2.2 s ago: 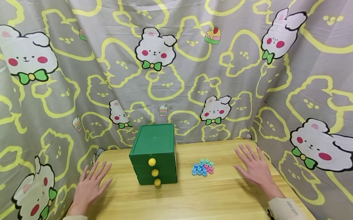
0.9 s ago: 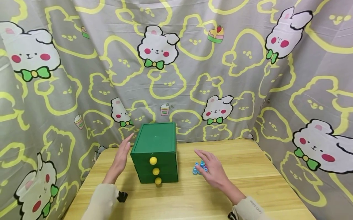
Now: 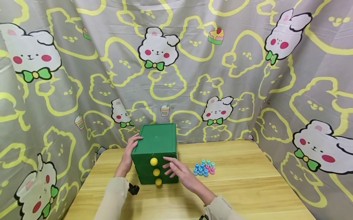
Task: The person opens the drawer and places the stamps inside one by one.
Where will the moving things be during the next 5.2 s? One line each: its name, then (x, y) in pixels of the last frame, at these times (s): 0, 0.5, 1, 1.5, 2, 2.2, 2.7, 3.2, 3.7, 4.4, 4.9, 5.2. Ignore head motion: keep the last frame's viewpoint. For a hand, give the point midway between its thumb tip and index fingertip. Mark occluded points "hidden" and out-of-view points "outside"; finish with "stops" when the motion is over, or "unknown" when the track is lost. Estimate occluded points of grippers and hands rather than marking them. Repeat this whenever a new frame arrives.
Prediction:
green drawer with yellow knob: (154, 159) (154, 159) (154, 159) (156, 160) (156, 161) (156, 160) (156, 160) (155, 162) (155, 165) (154, 171) (154, 174) (154, 176)
right hand: (166, 161) (161, 160) (155, 163) (154, 162) (154, 162) (154, 162) (154, 162) (154, 165) (154, 167) (153, 173) (153, 177) (152, 180)

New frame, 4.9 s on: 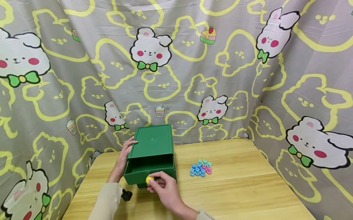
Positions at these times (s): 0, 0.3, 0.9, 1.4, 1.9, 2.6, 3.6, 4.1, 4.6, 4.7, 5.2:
green drawer with yellow knob: (149, 177) (149, 179) (149, 184) (149, 187) (149, 190) (148, 192) stops
right hand: (148, 180) (148, 183) (147, 189) (147, 191) (147, 195) (147, 196) (149, 201) (169, 181) (198, 151) (202, 150) (213, 155)

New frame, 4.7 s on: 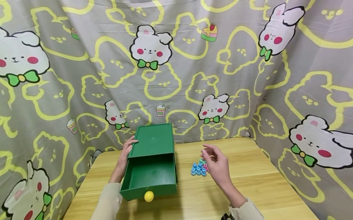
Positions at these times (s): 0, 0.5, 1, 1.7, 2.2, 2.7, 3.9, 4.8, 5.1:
pink stamp: (210, 170) (210, 170) (210, 170) (210, 169) (209, 169) (210, 169) (210, 160) (197, 157) (190, 155)
right hand: (203, 150) (215, 155) (213, 165) (210, 169) (210, 170) (211, 169) (211, 158) (199, 155) (193, 154)

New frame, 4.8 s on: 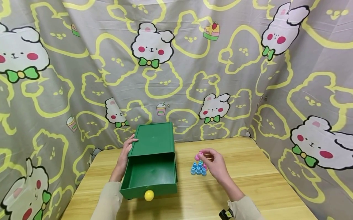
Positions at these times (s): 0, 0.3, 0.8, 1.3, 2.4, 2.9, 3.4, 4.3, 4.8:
pink stamp: (199, 156) (192, 155) (179, 155) (169, 156) (147, 160) (141, 165) (141, 169) (143, 173) (144, 174)
right hand: (199, 155) (193, 154) (180, 152) (169, 154) (145, 158) (138, 165) (137, 170) (140, 176) (141, 177)

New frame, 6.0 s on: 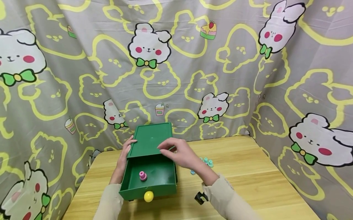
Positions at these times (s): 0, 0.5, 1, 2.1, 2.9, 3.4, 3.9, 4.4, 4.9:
pink stamp: (205, 166) (205, 166) (205, 166) (205, 166) (205, 163) (202, 157) (197, 153) (189, 152) (175, 154)
right hand: (159, 151) (191, 149) (203, 160) (204, 166) (204, 163) (203, 156) (199, 151) (190, 149) (176, 153)

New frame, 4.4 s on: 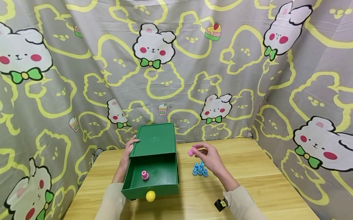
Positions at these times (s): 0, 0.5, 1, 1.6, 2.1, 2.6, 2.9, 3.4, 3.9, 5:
pink stamp: (192, 152) (178, 154) (162, 163) (156, 170) (155, 174) stops
right hand: (193, 149) (179, 153) (161, 162) (154, 170) (152, 175) (151, 178) (151, 178) (151, 178) (152, 175) (159, 171)

